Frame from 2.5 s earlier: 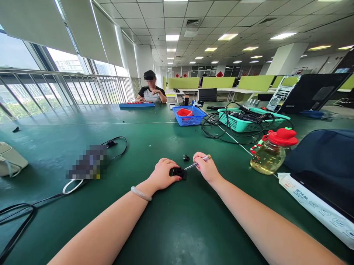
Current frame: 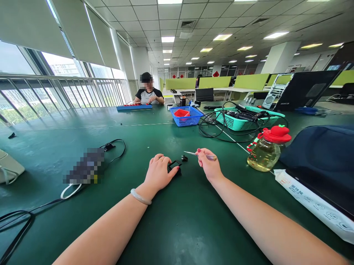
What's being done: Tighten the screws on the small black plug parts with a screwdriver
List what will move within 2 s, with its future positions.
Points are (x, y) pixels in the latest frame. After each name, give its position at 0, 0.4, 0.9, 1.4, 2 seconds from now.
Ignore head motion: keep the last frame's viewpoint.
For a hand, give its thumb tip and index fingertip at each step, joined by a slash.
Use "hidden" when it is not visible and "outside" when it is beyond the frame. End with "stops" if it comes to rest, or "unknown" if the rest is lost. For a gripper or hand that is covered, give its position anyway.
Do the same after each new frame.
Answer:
black plug adapter body: (174, 169) (174, 171) hidden hidden (177, 177)
small black pronged plug insert: (184, 158) (184, 158) (185, 164) (181, 168) (184, 178)
left hand: (177, 167)/(172, 165) (172, 168)/(164, 165) (185, 183)/(188, 172) (182, 178)/(183, 163) (183, 182)/(185, 176)
right hand: (197, 150)/(196, 157) (191, 153)/(190, 160) (196, 150)/(192, 162) (202, 148)/(195, 162) (208, 145)/(200, 158)

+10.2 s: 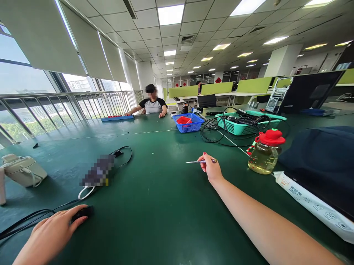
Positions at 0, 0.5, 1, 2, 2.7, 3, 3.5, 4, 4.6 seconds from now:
silver screwdriver: (201, 161) (195, 165) (189, 177) (184, 188) (184, 189) (184, 188) (185, 188) stops
black plug adapter body: (82, 213) (174, 172) stops
left hand: (84, 213)/(90, 209) (174, 174)/(174, 171) (177, 175)/(176, 164) (176, 176)/(175, 169) stops
right hand: (202, 151)/(198, 162) (192, 162)/(191, 168) (180, 179)/(186, 181) (175, 189)/(181, 189) (175, 188)/(183, 190) (175, 187)/(183, 190) (176, 185)/(183, 189) (177, 185)/(183, 188) (179, 182)/(183, 186)

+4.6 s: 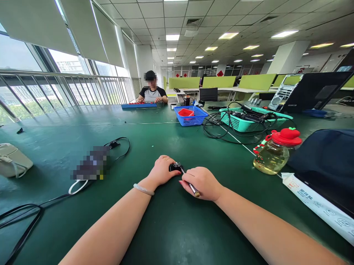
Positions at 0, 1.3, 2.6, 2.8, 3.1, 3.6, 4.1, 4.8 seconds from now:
silver screwdriver: (190, 184) (197, 171) (191, 185) (191, 184) (192, 180) (198, 166) stops
small black pronged plug insert: (178, 165) (179, 167) (178, 165) (178, 165) (179, 167) (180, 168) (179, 167) (178, 198)
right hand: (183, 180)/(187, 184) (190, 165)/(194, 175) (183, 180)/(188, 185) (183, 179)/(187, 184) (185, 175)/(187, 181) (192, 157)/(195, 167) (191, 158)/(195, 166) (198, 152)/(197, 163)

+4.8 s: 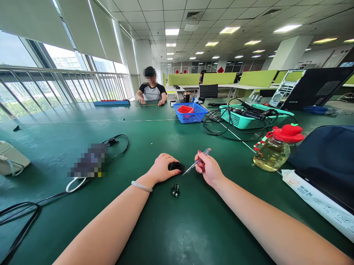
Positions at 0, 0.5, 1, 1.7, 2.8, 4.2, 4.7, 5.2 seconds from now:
silver screwdriver: (197, 162) (194, 164) (197, 157) (190, 174) (192, 162) (208, 151) hidden hidden
black plug adapter body: (175, 167) (176, 167) (176, 167) (176, 167) (176, 164) (181, 170) (179, 191) (132, 204)
left hand: (180, 171)/(180, 165) (179, 173)/(178, 164) (180, 174)/(178, 164) (180, 173)/(178, 163) (179, 167)/(180, 156) (189, 175)/(189, 166) (184, 193)/(191, 188) (137, 208)/(144, 198)
right hand: (197, 149)/(197, 160) (187, 162)/(189, 170) (195, 151)/(193, 159) (183, 172)/(183, 178) (186, 160)/(185, 166) (208, 145)/(203, 153) unknown

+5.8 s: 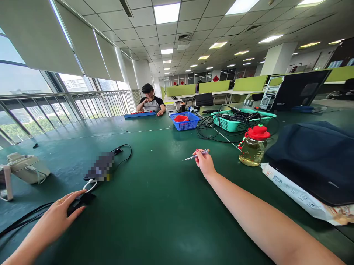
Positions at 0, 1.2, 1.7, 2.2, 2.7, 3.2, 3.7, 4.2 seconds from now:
black plug adapter body: (76, 205) (79, 194) (79, 196) (79, 193) (78, 198) (80, 198) (75, 204) (73, 216)
left hand: (85, 202)/(88, 190) (86, 195)/(87, 184) (77, 194)/(86, 188) (85, 191)/(83, 187) (88, 191)/(82, 194) (90, 190)/(84, 191) (84, 199)/(78, 196) (78, 213)/(75, 220)
right hand: (196, 148)/(194, 156) (194, 149)/(193, 157) (192, 150)/(192, 158) stops

